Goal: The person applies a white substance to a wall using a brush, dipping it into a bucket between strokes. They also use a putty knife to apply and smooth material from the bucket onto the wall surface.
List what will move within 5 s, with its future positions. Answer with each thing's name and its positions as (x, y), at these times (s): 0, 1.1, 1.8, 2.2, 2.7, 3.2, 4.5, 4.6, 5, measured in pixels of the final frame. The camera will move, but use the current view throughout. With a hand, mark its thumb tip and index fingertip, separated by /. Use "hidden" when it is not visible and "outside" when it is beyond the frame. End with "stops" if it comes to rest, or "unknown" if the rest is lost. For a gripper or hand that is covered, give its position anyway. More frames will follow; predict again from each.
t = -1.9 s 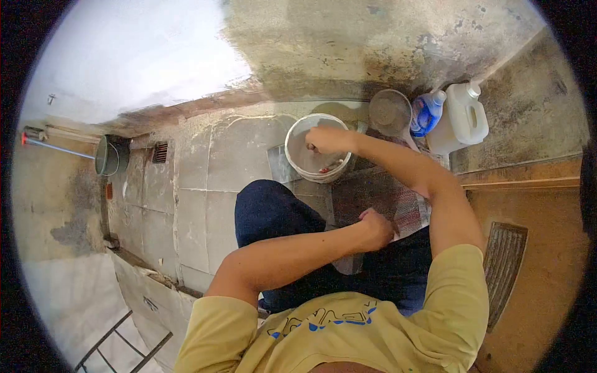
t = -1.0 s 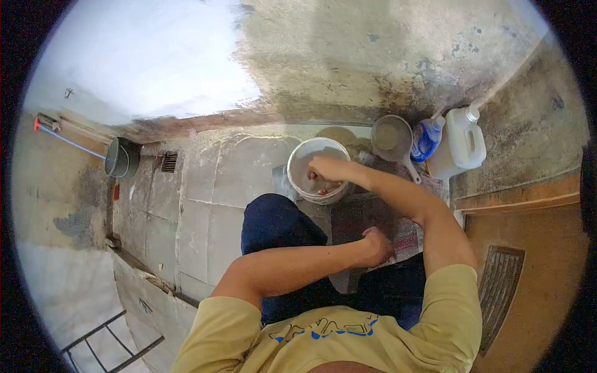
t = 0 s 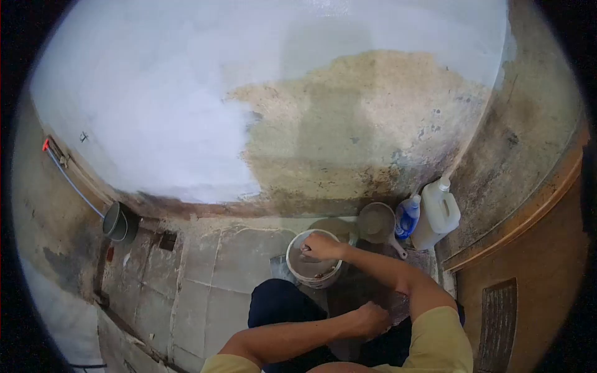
wide paint brush with red-marked handle: (304, 252) (328, 225) (368, 87) (464, 87) (399, 89) (474, 86) (348, 76) (374, 67) (500, 98)
right hand: (304, 252)/(309, 247) (344, 204)/(342, 206) (424, 95)/(417, 87) (480, 95)/(479, 93) (412, 99)/(415, 90) (484, 96)/(488, 93) (367, 77)/(365, 70) (399, 68)/(394, 64) (505, 105)/(507, 103)

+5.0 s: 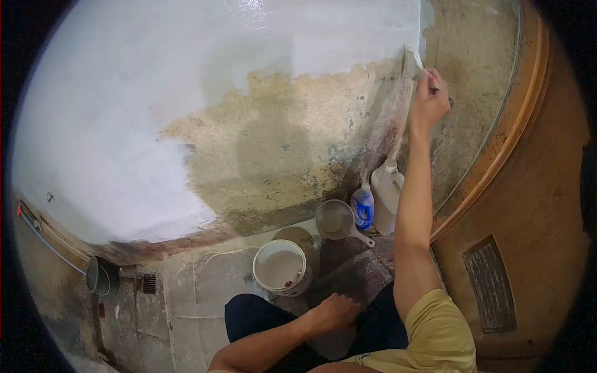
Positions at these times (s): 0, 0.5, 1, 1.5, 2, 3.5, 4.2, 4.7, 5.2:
wide paint brush with red-marked handle: (419, 65) (230, 108) (358, 60) (204, 142) (132, 138) (104, 125) (310, 2) outside (88, 148)
left hand: (352, 315)/(351, 307) (352, 306)/(354, 300) (350, 307)/(349, 304) (347, 302)/(347, 297) (365, 291)/(376, 279) (359, 304)/(366, 295) (350, 304)/(352, 300) (360, 303)/(361, 300) (363, 299)/(370, 289)
right hand: (425, 70)/(428, 68) (240, 109)/(241, 99) (366, 64)/(369, 58) (218, 144)/(216, 132) (137, 134)/(139, 126) (107, 122)/(105, 115) outside outside (91, 147)/(91, 139)

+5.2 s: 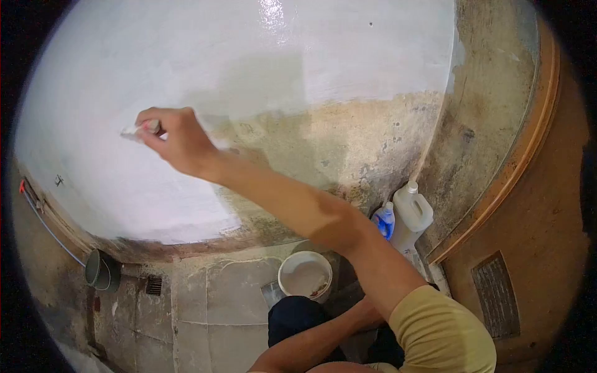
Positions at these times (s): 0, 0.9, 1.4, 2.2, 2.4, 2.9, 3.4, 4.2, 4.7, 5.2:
wide paint brush with red-marked handle: (138, 131) (410, 34) (395, 35) (392, 34) (423, 30) (429, 42) (391, 57) (314, 97) (346, 170) (325, 229)
left hand: (396, 303)/(402, 294) (386, 318)/(388, 307) (387, 316)/(386, 307) (389, 316)/(387, 307) (386, 317)/(385, 309) (385, 318)/(384, 310) (389, 317)/(385, 307) (383, 318)/(383, 306) (409, 294)/(403, 283) (420, 298)/(412, 293)
right hand: (143, 131)/(143, 122) (436, 53)/(435, 52) (416, 51)/(418, 50) (410, 49)/(413, 44) (444, 47)/(446, 43) (450, 53)/(449, 51) (350, 30)/(351, 25) (346, 84)/(345, 81) (362, 137)/(360, 134) (319, 205)/(324, 196)

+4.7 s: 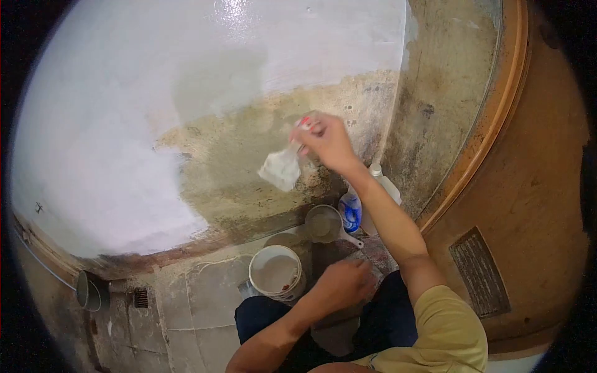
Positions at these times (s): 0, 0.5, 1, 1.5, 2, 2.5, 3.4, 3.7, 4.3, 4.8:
wide paint brush with red-marked handle: (287, 160) (281, 222) (270, 261) (265, 201) (398, 35) (188, 45) (401, 16) (305, 24) (410, 21) (369, 25)
left hand: (373, 282)/(367, 272) (385, 286)/(376, 281) (381, 295)/(374, 289) (375, 289)/(369, 281) (380, 286)/(373, 280) (381, 283)/(378, 278) (378, 278)/(379, 271) (384, 277)/(385, 272) (378, 282)/(374, 278) (382, 282)/(379, 277)
right hand: (300, 125)/(299, 122) (271, 199)/(277, 189) (268, 254)/(268, 250) (278, 180)/(279, 176) (404, 27)/(412, 26) (183, 45)/(188, 34) (411, 10)/(418, 12) (305, 23)/(309, 17) (431, 18)/(435, 20) (375, 25)/(382, 18)

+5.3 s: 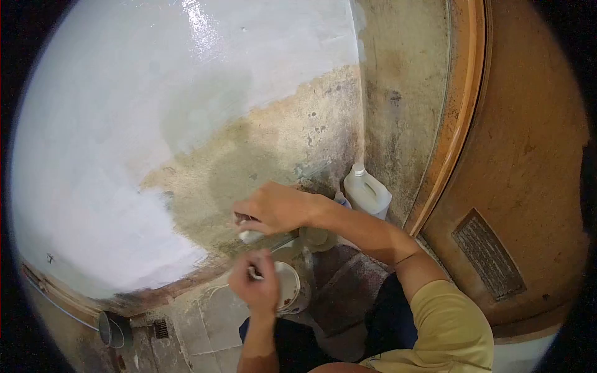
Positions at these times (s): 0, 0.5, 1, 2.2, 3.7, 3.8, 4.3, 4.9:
wide paint brush with red-marked handle: (248, 229) (279, 257) (264, 275) (280, 283) (249, 276) (249, 273) (254, 282) (263, 278)
left hand: (264, 251)/(262, 259) (273, 251)/(266, 255) (255, 273)/(249, 279) (278, 285)/(271, 283) (224, 271)/(229, 277) (224, 271)/(230, 276) (232, 278)/(236, 277) (256, 279)/(260, 282)
right hand: (242, 224)/(242, 212) (270, 251)/(269, 241) (287, 217)/(288, 212) (294, 224)/(294, 218) (307, 244)/(306, 242) (311, 240)/(311, 239) (320, 238)/(319, 234) (320, 238)/(318, 236)

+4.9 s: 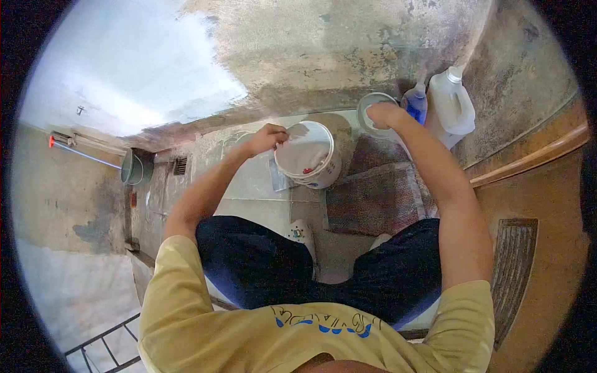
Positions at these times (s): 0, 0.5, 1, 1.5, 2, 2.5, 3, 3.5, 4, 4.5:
wide paint brush with red-marked handle: (293, 135) (312, 149) (319, 157) (301, 140) (305, 141) (291, 134) (292, 164) (271, 152) (201, 2) (187, 6)
left hand: (285, 134)/(288, 138) (313, 146)/(313, 140) (317, 159)/(316, 154) (299, 148)/(305, 137) (305, 144)/(306, 137) (283, 123)/(281, 127) (276, 193)/(283, 181) (245, 158)/(251, 159) (175, 25)/(189, 22) (175, 22)/(182, 20)
right hand: (378, 121)/(377, 118) (377, 122)/(379, 117) (383, 125)/(386, 121) (348, 107)/(352, 104) (299, 133)/(298, 130) (331, 111)/(334, 109) (376, 114)/(379, 113) (383, 113)/(388, 112) (372, 120)/(375, 118) (372, 120)/(375, 118)

